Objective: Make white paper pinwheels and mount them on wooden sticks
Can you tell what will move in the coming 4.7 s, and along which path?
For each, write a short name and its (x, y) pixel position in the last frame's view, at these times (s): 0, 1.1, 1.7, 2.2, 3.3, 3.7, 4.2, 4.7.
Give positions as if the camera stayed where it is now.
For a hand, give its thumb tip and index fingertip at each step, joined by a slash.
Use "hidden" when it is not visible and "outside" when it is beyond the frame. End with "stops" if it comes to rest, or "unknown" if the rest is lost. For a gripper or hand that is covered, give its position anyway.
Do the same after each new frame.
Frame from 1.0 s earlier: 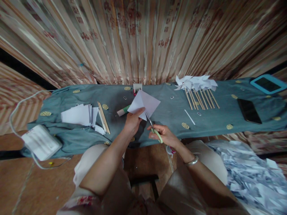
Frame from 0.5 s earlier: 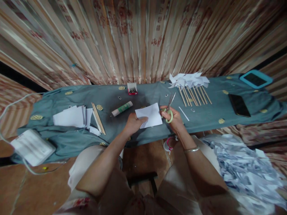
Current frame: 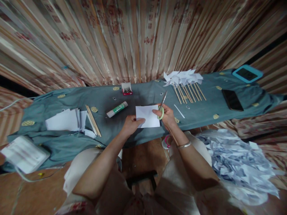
white paper square: (148, 116) (157, 104) (140, 109) (125, 102) (126, 102) (126, 102) (125, 102) (127, 103)
scissors with light green handles: (162, 106) (174, 100) (157, 103) (143, 121) (141, 124) stops
left hand: (145, 120)/(144, 121) (141, 113)/(140, 115) (137, 108)/(138, 109) (121, 100)/(125, 104) (122, 102)/(125, 104) stops
right hand: (151, 111)/(156, 107) (162, 103)/(167, 102) (146, 107)/(150, 106) (141, 127)/(138, 125) (138, 130)/(137, 129) stops

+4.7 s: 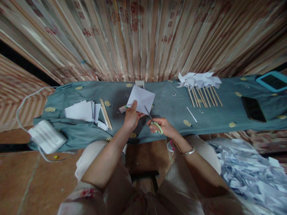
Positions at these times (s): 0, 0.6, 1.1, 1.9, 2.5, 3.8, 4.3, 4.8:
white paper square: (141, 100) (141, 100) (142, 101) (143, 101) (142, 100) (154, 113) (156, 109) (150, 107)
scissors with light green handles: (152, 121) (152, 120) (152, 120) (152, 119) (152, 120) (173, 109) (176, 108) (166, 111)
left hand: (137, 99)/(139, 102) (138, 100)/(140, 102) (140, 99)/(141, 103) (139, 100)/(141, 103) (139, 99)/(141, 102) (150, 107)/(149, 111) (137, 98)/(143, 102) (150, 108)/(148, 106)
right hand: (148, 127)/(148, 126) (147, 127)/(148, 126) (148, 126)/(147, 125) (147, 125)/(148, 126) (148, 126)/(147, 126) (163, 115)/(164, 110) (165, 112)/(167, 109) (155, 113)/(159, 112)

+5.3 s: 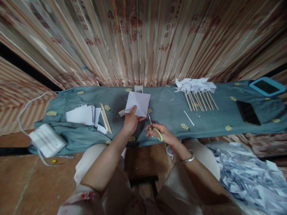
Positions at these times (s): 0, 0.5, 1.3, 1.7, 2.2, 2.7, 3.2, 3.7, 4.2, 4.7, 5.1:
left hand: (138, 104)/(139, 104) (139, 105)/(141, 103) (139, 106)/(142, 105) (138, 107)/(141, 104) (138, 107)/(141, 104) (140, 107)/(143, 106) (141, 107)/(143, 105) (141, 108)/(143, 106) (142, 107)/(144, 108) stops

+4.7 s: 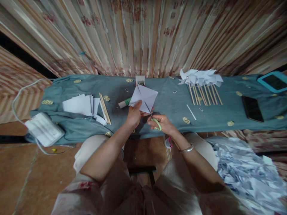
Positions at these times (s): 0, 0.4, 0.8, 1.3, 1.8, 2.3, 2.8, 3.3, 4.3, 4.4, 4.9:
white paper square: (143, 98) (143, 98) (142, 98) (140, 97) (156, 114) (162, 109) (168, 103) (151, 102) (132, 91) (134, 92) (137, 92)
scissors with light green handles: (152, 117) (152, 117) (152, 118) (168, 110) (172, 106) (178, 103) (186, 99) (169, 99) (152, 115) stops
left hand: (145, 99)/(145, 101) (144, 98)/(145, 101) (142, 98)/(143, 99) (143, 100)/(139, 99) (155, 116)/(154, 114) (158, 115)/(154, 116) (153, 110)/(149, 113) (149, 103)/(151, 103) (128, 92)/(132, 91) (129, 92)/(134, 91) (133, 92)/(136, 93)
right hand: (146, 124)/(149, 123) (146, 123)/(149, 123) (147, 125)/(148, 124) (164, 113)/(161, 115) (161, 110)/(163, 107) (167, 105)/(169, 103) (175, 100)/(178, 99) (158, 100)/(161, 101) (148, 120)/(144, 121) stops

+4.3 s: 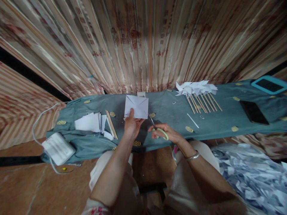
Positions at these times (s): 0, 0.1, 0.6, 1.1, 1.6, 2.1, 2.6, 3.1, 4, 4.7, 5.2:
white paper square: (136, 107) (137, 107) (140, 107) (140, 107) (140, 108) (141, 107) (142, 109) (143, 110) stops
left hand: (132, 108)/(136, 107) (133, 108)/(137, 107) (137, 108)/(140, 108) (137, 109)/(140, 108) (137, 108)/(139, 108) (137, 108)/(139, 109) (139, 108)/(140, 109) (139, 111)/(142, 110) (141, 110)/(142, 110) stops

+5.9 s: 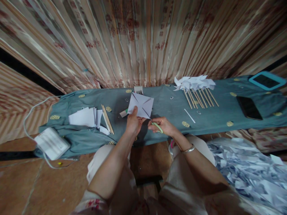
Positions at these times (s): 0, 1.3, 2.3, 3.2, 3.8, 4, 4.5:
white paper square: (141, 106) (152, 115) (154, 106) (138, 102) (136, 102) (137, 102) (143, 107)
scissors with light green handles: (152, 121) (169, 111) (172, 107) (154, 119) (155, 124) (155, 125) (168, 110)
left hand: (137, 105)/(139, 105) (151, 112)/(149, 114) (153, 112)/(155, 113) (133, 102)/(136, 101) (131, 102)/(134, 98) (133, 103)/(136, 101) (139, 106)/(141, 104)
right hand: (147, 130)/(150, 129) (160, 115)/(161, 113) (161, 108)/(164, 108) (149, 121)/(148, 123) (152, 128)/(149, 130) (154, 131)/(149, 133) (159, 114)/(163, 110)

